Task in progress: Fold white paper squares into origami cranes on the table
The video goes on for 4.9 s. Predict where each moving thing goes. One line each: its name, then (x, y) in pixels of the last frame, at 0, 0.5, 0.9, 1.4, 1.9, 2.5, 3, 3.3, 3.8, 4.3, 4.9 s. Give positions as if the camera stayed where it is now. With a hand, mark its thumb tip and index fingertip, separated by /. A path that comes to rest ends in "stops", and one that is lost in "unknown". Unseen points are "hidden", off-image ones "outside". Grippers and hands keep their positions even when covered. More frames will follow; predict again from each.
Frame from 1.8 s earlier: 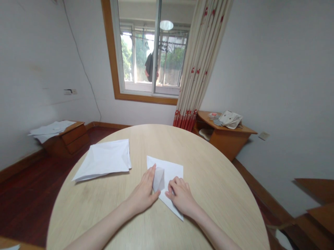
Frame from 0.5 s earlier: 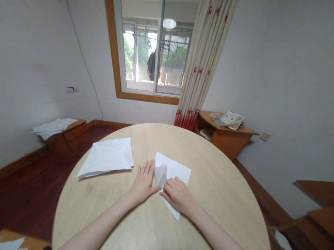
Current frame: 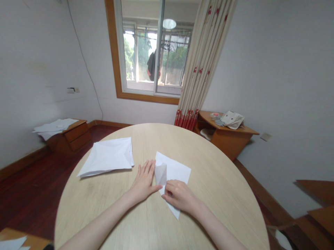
partly folded white paper square: (170, 176) (171, 178) (172, 180) (172, 180) (172, 180) (171, 178) (169, 176) (167, 177) (163, 176) (163, 177) (165, 182)
left hand: (160, 184)/(157, 162) (160, 185)/(156, 162) (160, 185)/(156, 162) (160, 184)/(156, 162) (160, 184)/(156, 162) (160, 183)/(160, 161) (162, 184)/(170, 172) (166, 187)/(164, 181) (162, 186)/(158, 190) (162, 186)/(160, 190) (158, 191)/(165, 180)
right hand: (165, 194)/(167, 197) (172, 205)/(173, 206) (176, 213)/(178, 213) (180, 218)/(180, 215) (181, 221)/(181, 216) (172, 189)/(175, 190) (170, 188)/(164, 178) (169, 188)/(164, 178) (169, 187)/(165, 178) (171, 186)/(164, 179) (173, 191)/(164, 187)

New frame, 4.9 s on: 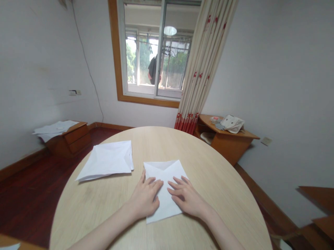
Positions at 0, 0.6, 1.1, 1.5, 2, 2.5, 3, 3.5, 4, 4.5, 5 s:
partly folded white paper square: (165, 187) (167, 179) (167, 178) (168, 178) (168, 177) (169, 175) (168, 175) (167, 176) (167, 176) (165, 177) (164, 180)
left hand: (158, 197)/(165, 185) (154, 191)/(164, 188) (166, 211)/(163, 194) (166, 202)/(161, 196) (163, 193)/(158, 195) (162, 190)/(159, 191) (161, 189)/(162, 187) (161, 192)/(165, 182) (161, 196)/(167, 184) (162, 196)/(164, 194) (164, 199)/(165, 198)
right hand: (173, 196)/(164, 193) (169, 196)/(164, 185) (169, 196)/(164, 184) (171, 216)/(166, 187) (179, 215)/(169, 191) (180, 191)/(176, 186) (182, 178)/(182, 176) (174, 181)/(181, 165) (170, 186)/(183, 165) stops

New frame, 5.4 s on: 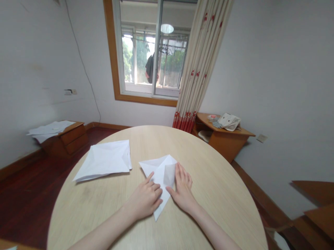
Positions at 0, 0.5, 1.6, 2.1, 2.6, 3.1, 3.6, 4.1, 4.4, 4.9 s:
left hand: (162, 199)/(162, 197) (161, 199)/(167, 190) (161, 199)/(165, 192) (160, 196)/(163, 190) (160, 198)/(164, 191) (160, 197)/(164, 191) (159, 197)/(164, 191) (159, 198)/(164, 191) stops
right hand: (169, 185)/(176, 164) (171, 186)/(175, 163) (170, 185)/(174, 163) (173, 184)/(172, 175) (171, 186)/(174, 192) (171, 196)/(172, 202) (167, 212)/(171, 216) (165, 222)/(170, 223) (165, 219)/(172, 218) (172, 185)/(176, 192)

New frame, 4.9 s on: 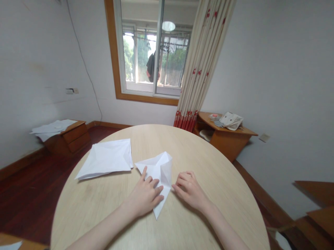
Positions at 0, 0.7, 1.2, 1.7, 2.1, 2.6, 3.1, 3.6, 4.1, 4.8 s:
left hand: (163, 196)/(163, 191) (166, 203)/(164, 191) (165, 206)/(166, 193) (173, 224)/(171, 191) (162, 200)/(170, 186) (157, 179)/(158, 163) (152, 174)/(142, 157) (152, 179)/(145, 158) (151, 180)/(151, 160) (151, 180)/(152, 160)
right hand: (173, 184)/(177, 191) (179, 179)/(175, 177) (180, 181)/(179, 185) (180, 183)/(179, 187) (180, 184)/(179, 190) (171, 185)/(171, 190) (163, 184)/(162, 190) (163, 188)/(160, 186) (164, 189)/(158, 186) (163, 192)/(157, 182)

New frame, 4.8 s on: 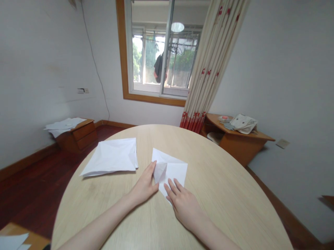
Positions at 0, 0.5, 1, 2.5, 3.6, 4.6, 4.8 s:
partly folded white paper square: (168, 172) (168, 172) (171, 174) (172, 177) (173, 178) (170, 175) (170, 175)
right hand: (169, 196)/(163, 185) (169, 196)/(163, 186) (164, 190)/(166, 193) (174, 208)/(177, 213) (180, 224)/(182, 222) (169, 196)/(167, 185) (168, 195)/(165, 184)

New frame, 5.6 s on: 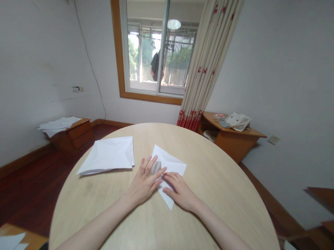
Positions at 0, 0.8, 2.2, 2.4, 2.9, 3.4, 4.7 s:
left hand: (159, 178)/(167, 168) (159, 177)/(157, 180) (157, 184)/(161, 184) (155, 186)/(161, 181) (164, 192)/(164, 187) (167, 197)/(163, 191) (160, 187)/(164, 185)
right hand: (163, 188)/(160, 178) (167, 185)/(160, 178) (172, 187)/(166, 181) (172, 192)/(166, 182) (173, 200)/(168, 182) (171, 199)/(169, 181) (178, 174)/(175, 163)

